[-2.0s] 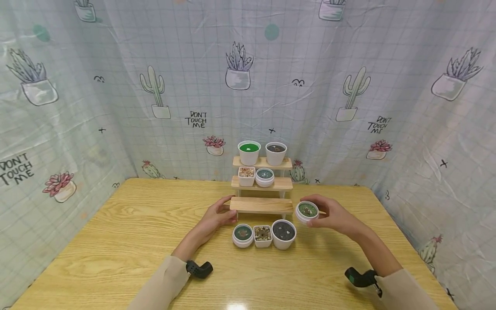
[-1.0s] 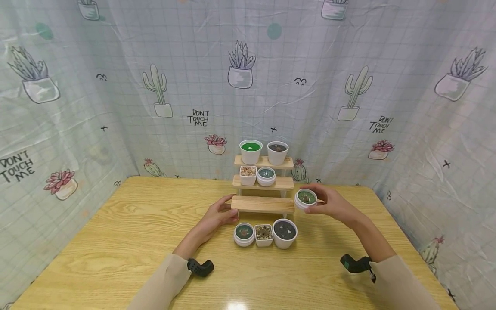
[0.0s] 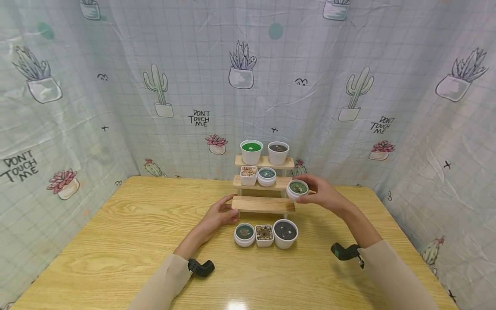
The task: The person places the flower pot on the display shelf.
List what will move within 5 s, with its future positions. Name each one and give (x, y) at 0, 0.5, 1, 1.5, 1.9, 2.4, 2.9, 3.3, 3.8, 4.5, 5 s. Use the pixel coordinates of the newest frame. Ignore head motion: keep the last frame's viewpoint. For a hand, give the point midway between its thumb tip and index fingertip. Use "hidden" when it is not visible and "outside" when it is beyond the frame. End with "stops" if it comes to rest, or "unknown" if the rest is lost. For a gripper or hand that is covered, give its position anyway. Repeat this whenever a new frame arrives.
shallow round white pot with green filling: (298, 189) (296, 187) (294, 183) (293, 181) (292, 180) (290, 178) (288, 177) stops
right hand: (293, 190) (291, 187) (290, 183) (290, 181) (289, 179) (287, 178) stops

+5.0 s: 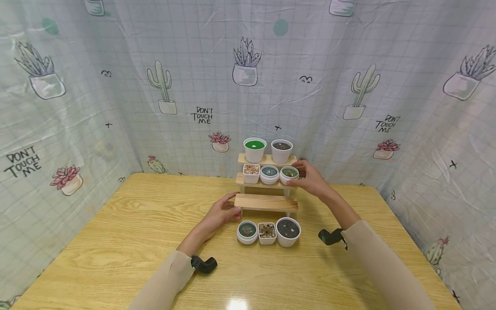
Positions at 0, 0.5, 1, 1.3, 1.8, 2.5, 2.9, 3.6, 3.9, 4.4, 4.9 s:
right hand: (289, 175) (291, 175) (302, 185) (307, 194) (301, 213) (290, 219) (289, 221) (287, 226) (287, 228) (286, 230) (285, 232)

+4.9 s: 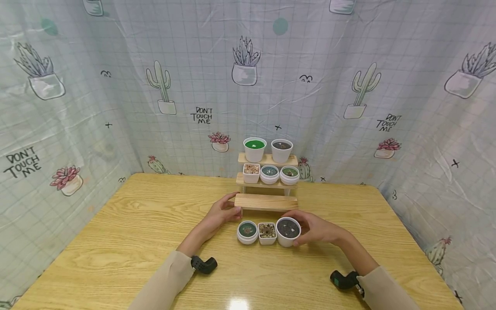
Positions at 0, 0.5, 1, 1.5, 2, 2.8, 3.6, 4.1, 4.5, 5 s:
tall round white pot with dark filling: (288, 232) (289, 231) (290, 228) (291, 222) (290, 217) (288, 207) (275, 196) (266, 192) (257, 192) (251, 191)
right hand: (285, 232) (286, 231) (287, 227) (287, 222) (287, 216) (284, 206) (273, 194) (264, 191) (256, 191) (250, 191)

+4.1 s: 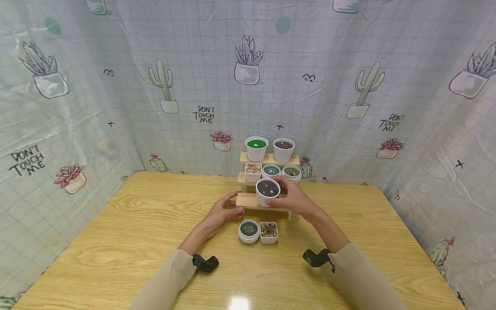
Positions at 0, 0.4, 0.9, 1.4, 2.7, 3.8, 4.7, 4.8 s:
tall round white pot with dark filling: (268, 192) (259, 191) (253, 191) (250, 192) stops
right hand: (265, 191) (257, 190) (252, 190) (250, 191) (248, 193) (263, 199) (270, 223) (270, 224)

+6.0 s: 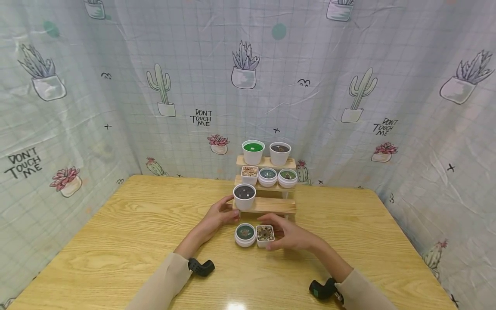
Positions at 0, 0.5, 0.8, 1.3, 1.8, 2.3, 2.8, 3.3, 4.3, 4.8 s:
square white pot with brown pebbles: (265, 235) (265, 236) (265, 235) (265, 235) (267, 231) (269, 228) (267, 228) (268, 226) (270, 213) (267, 204)
right hand: (260, 233) (260, 233) (260, 235) (260, 236) (263, 231) (263, 228) (263, 228) (263, 226) (266, 213) (263, 204)

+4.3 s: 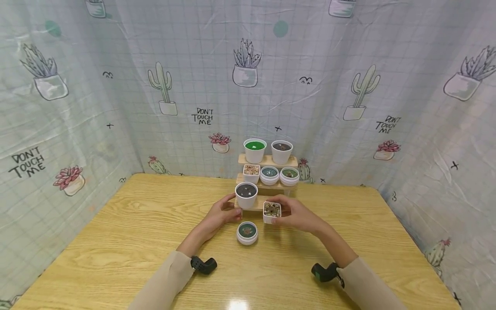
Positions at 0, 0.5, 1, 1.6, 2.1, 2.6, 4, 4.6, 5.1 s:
square white pot with brown pebbles: (272, 212) (269, 203) (267, 198) stops
right hand: (267, 211) (265, 203) (263, 198) (263, 199) (264, 198) (269, 199) (270, 197) (271, 197) (277, 204)

